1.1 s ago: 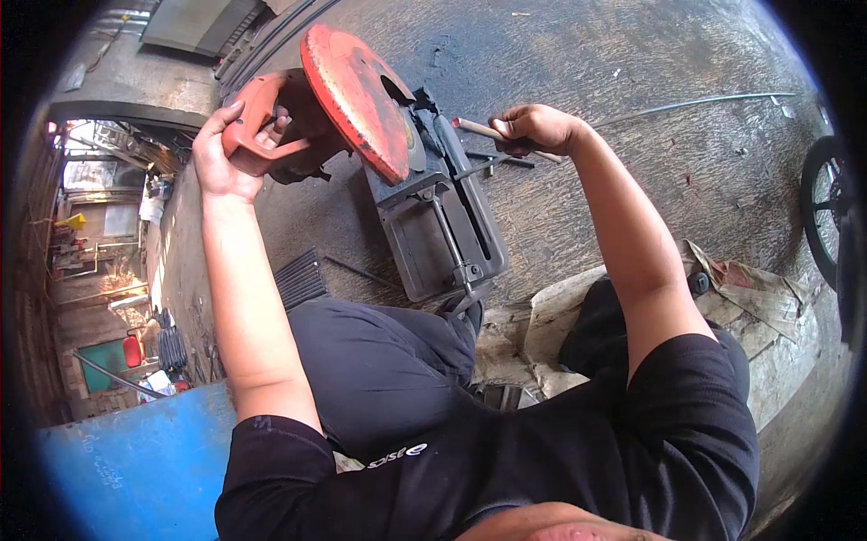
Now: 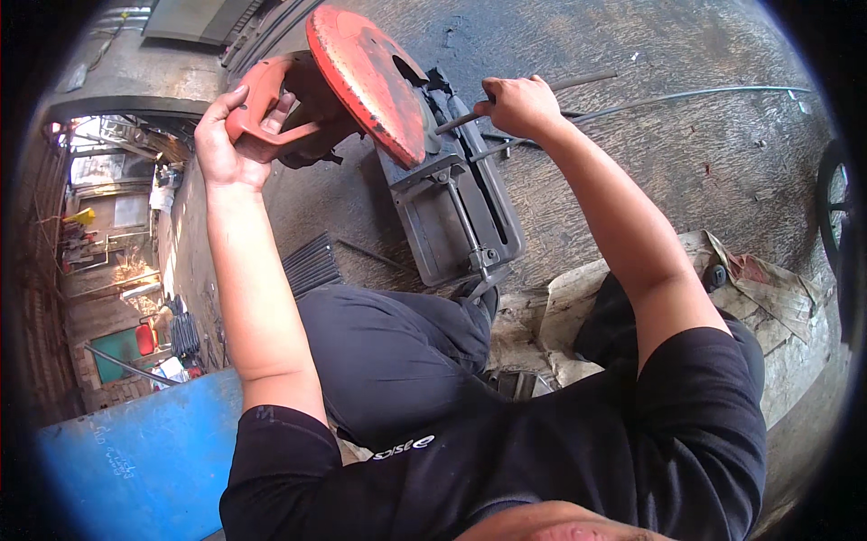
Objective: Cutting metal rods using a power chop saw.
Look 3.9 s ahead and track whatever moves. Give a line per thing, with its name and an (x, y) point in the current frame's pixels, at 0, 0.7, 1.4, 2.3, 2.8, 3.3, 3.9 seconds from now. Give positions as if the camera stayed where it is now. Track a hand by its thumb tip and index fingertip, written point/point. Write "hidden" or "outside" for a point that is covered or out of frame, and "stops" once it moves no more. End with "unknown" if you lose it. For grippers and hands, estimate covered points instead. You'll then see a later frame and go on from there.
right hand: (480, 109)/(492, 99) (474, 111)/(489, 103) (472, 116)/(482, 102) (474, 117)/(482, 102) (474, 116)/(483, 101) (474, 117)/(485, 104) (498, 99)/(516, 96)

